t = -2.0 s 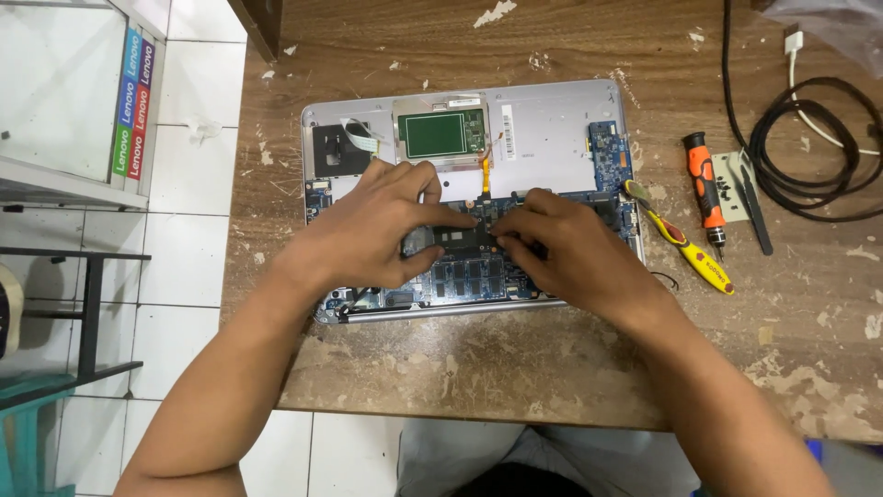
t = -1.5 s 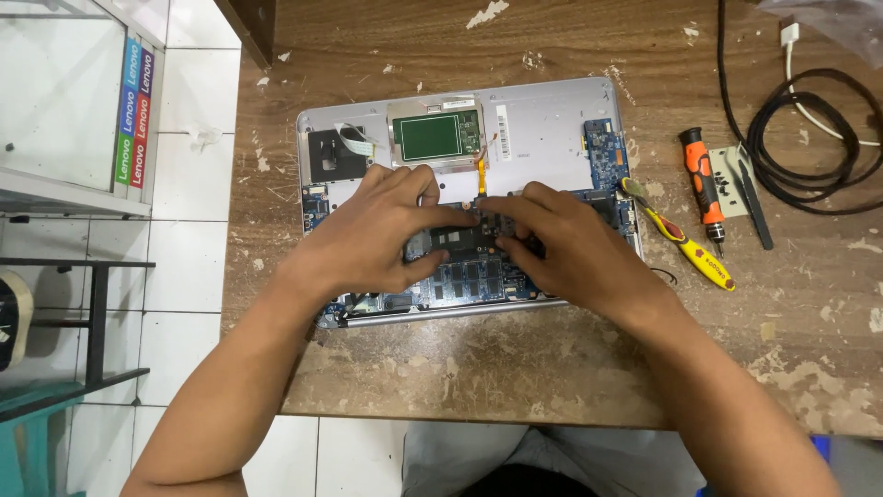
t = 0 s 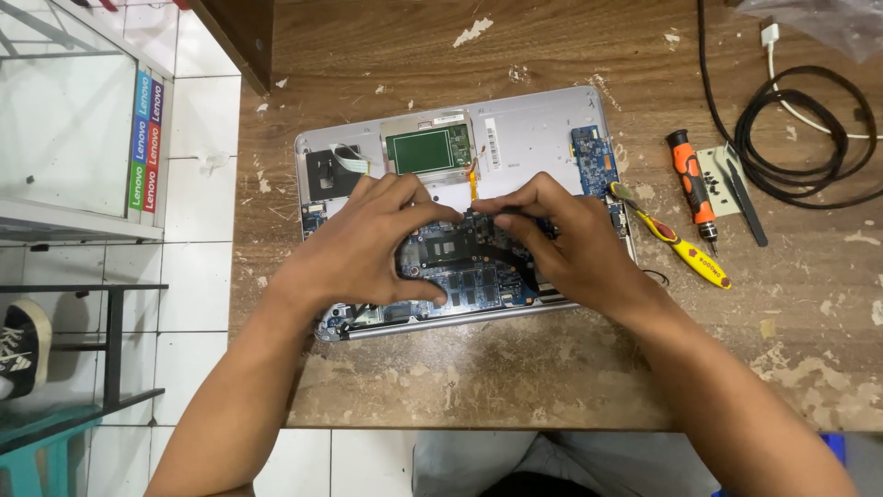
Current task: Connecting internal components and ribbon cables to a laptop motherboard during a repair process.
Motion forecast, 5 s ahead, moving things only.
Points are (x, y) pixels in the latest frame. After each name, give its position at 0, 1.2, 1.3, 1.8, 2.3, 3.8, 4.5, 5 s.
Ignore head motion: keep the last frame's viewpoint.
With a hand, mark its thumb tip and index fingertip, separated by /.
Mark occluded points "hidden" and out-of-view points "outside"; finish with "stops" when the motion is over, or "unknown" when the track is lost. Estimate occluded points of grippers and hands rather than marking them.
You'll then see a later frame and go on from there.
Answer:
left hand: (446, 311)/(459, 220) (454, 279)/(461, 215) (455, 279)/(462, 217) (455, 280)/(464, 218) (454, 280)/(465, 219) (454, 281)/(463, 219) (459, 270)/(462, 222) (459, 271)/(460, 233)
right hand: (499, 224)/(503, 213) (505, 227)/(496, 221) (511, 225)/(500, 217) (496, 234)/(490, 228) (507, 232)/(495, 231) (497, 231)/(498, 232) (521, 225)/(508, 223) (496, 267)/(496, 256)

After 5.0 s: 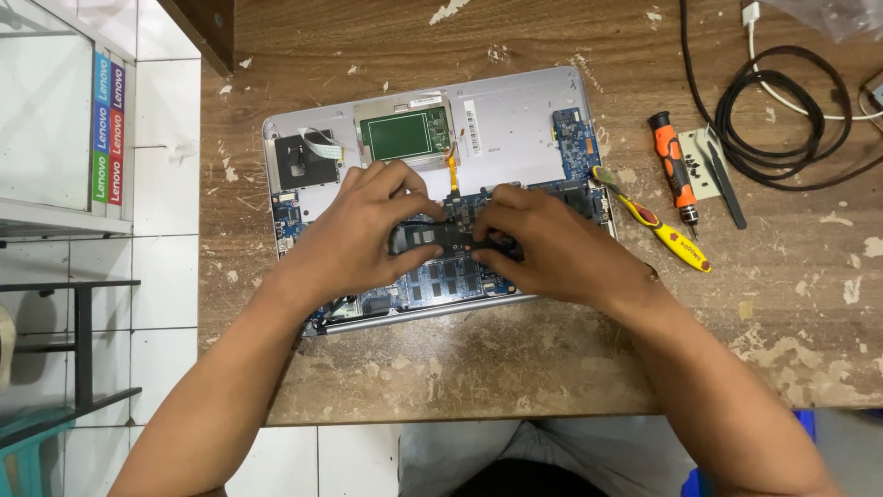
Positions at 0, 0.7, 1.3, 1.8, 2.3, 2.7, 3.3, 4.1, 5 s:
left hand: (440, 261)/(441, 221) (435, 242)/(435, 229) (420, 234)/(419, 230) (419, 230)/(420, 224) (403, 249)/(420, 219) (400, 254)/(421, 221) (403, 254)/(432, 228) stops
right hand: (478, 256)/(478, 245) (477, 242)/(466, 235) stops

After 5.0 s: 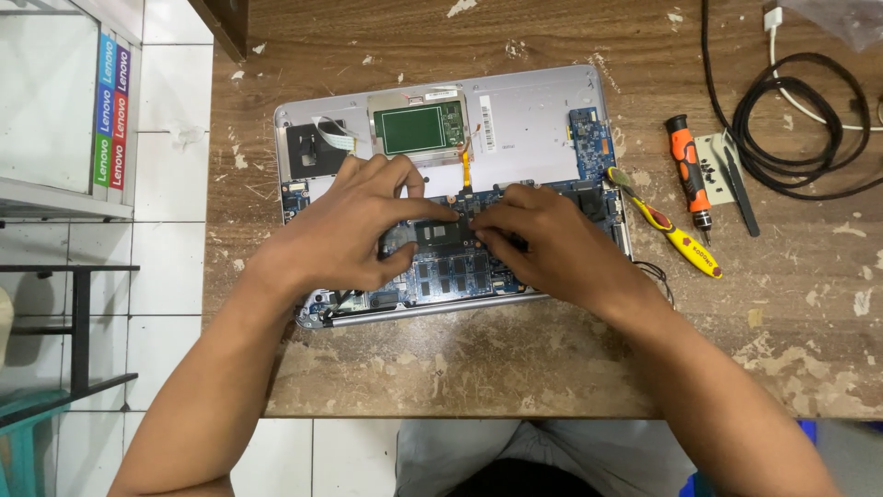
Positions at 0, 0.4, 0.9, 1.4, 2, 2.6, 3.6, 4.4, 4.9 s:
right hand: (484, 234)/(472, 232) (485, 235)/(472, 235) (486, 235)/(469, 235) (484, 237)/(470, 235) (484, 237)/(467, 235) (484, 237)/(470, 233) (534, 287)/(500, 241) (527, 188)/(496, 160) (501, 194)/(472, 161)

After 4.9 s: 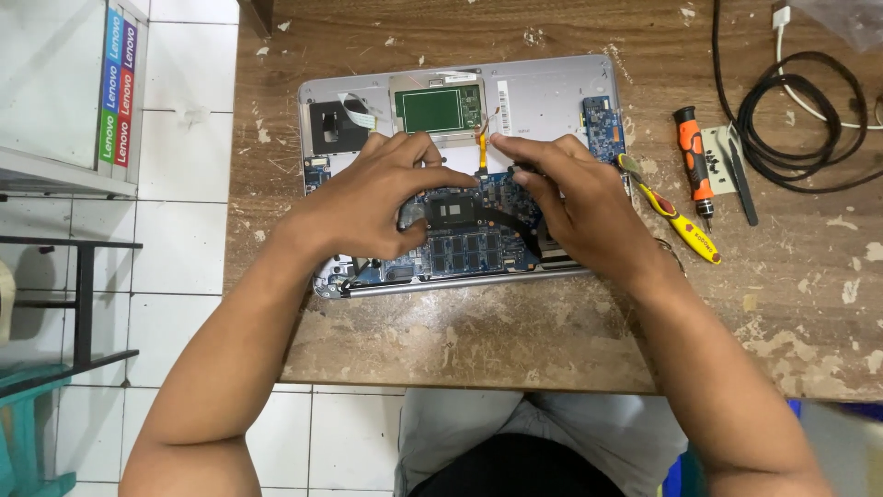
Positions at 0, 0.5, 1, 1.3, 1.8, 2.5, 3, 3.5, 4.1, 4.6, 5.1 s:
left hand: (412, 231)/(464, 187) (415, 232)/(463, 188) (416, 233)/(466, 192) (417, 234)/(466, 199) (416, 234)/(465, 199) (415, 232)/(464, 197) (416, 231)/(465, 199) (417, 230)/(464, 197) (428, 225)/(474, 186) (477, 282)/(499, 171) (564, 219)/(566, 153)
right hand: (520, 171)/(494, 139) (496, 200)/(493, 193) (507, 190)/(510, 193) (518, 182)/(519, 192) (504, 196)/(507, 204) (513, 203)/(519, 215) (523, 212)/(533, 221) (546, 195)/(551, 210) (588, 167)/(600, 164) (556, 200)/(559, 186) (563, 199)/(560, 194)

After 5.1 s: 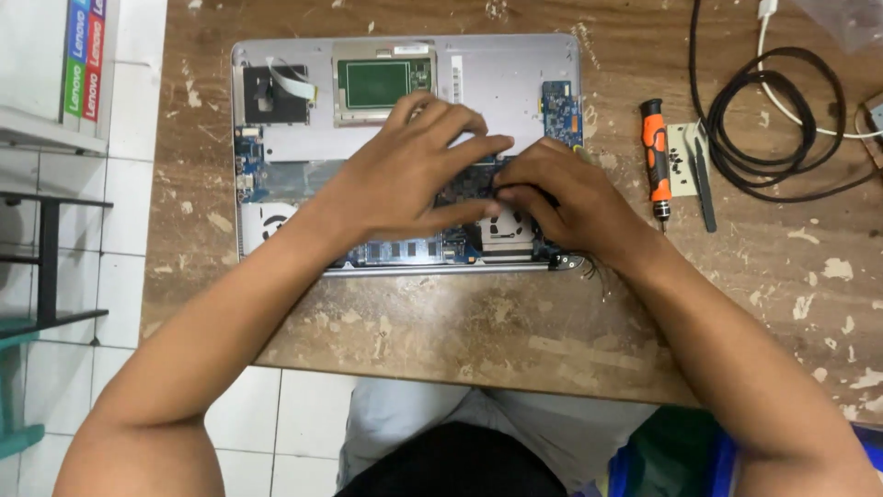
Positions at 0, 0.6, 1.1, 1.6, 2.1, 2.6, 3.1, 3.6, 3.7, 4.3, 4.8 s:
left hand: (498, 213)/(510, 141) (483, 180)/(494, 170) (488, 173)/(494, 161) (485, 172)/(490, 156) (483, 171)/(481, 156) (481, 168)/(467, 164) (487, 179)/(476, 162) (496, 217)/(481, 159) (496, 214)/(484, 161) (497, 205)/(492, 160) (495, 206)/(492, 161)
right hand: (504, 190)/(501, 185) (510, 173)/(505, 180) (523, 172)/(532, 181) (516, 181)/(526, 195) (518, 179)/(529, 197) (520, 184)/(522, 190) (518, 189)/(514, 195) (506, 197)/(512, 169) (502, 199)/(509, 183) (512, 188)/(521, 181) (509, 192)/(515, 188)

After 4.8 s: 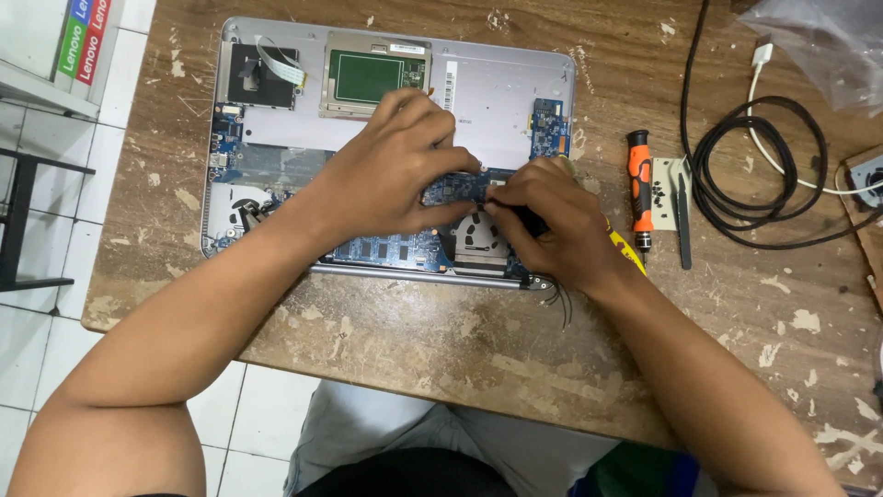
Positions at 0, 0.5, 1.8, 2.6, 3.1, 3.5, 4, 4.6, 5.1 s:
right hand: (486, 204)/(492, 201) (482, 212)/(492, 204) (488, 203)/(500, 200) (499, 184)/(511, 176) (510, 176)/(520, 164) (502, 180)/(513, 173) (485, 207)/(498, 208) (508, 187)/(517, 186) (489, 204)/(502, 207)

